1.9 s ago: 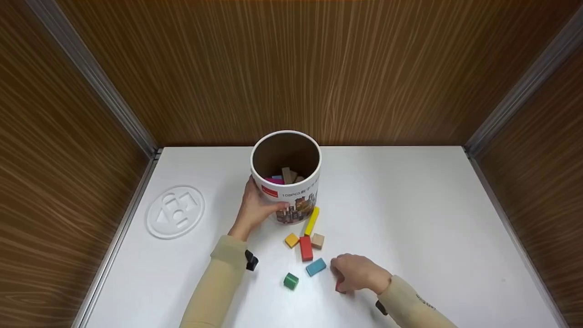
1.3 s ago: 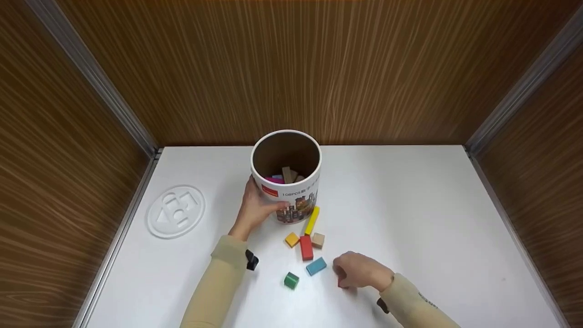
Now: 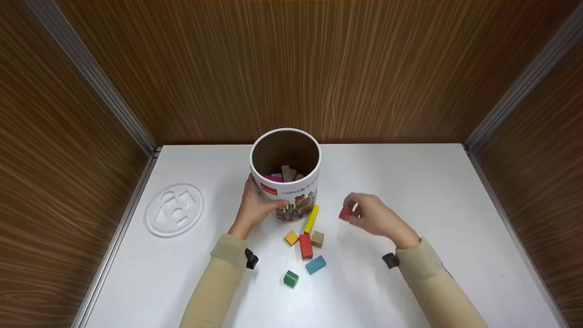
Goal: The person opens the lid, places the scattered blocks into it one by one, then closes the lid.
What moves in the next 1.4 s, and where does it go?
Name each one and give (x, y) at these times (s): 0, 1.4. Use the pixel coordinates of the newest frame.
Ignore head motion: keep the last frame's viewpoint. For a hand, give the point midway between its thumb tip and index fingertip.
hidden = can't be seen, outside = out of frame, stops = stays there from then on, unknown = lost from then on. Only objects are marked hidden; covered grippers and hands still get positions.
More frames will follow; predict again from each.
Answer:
red cube block: (346, 214) (309, 155)
right hand: (346, 213) (311, 152)

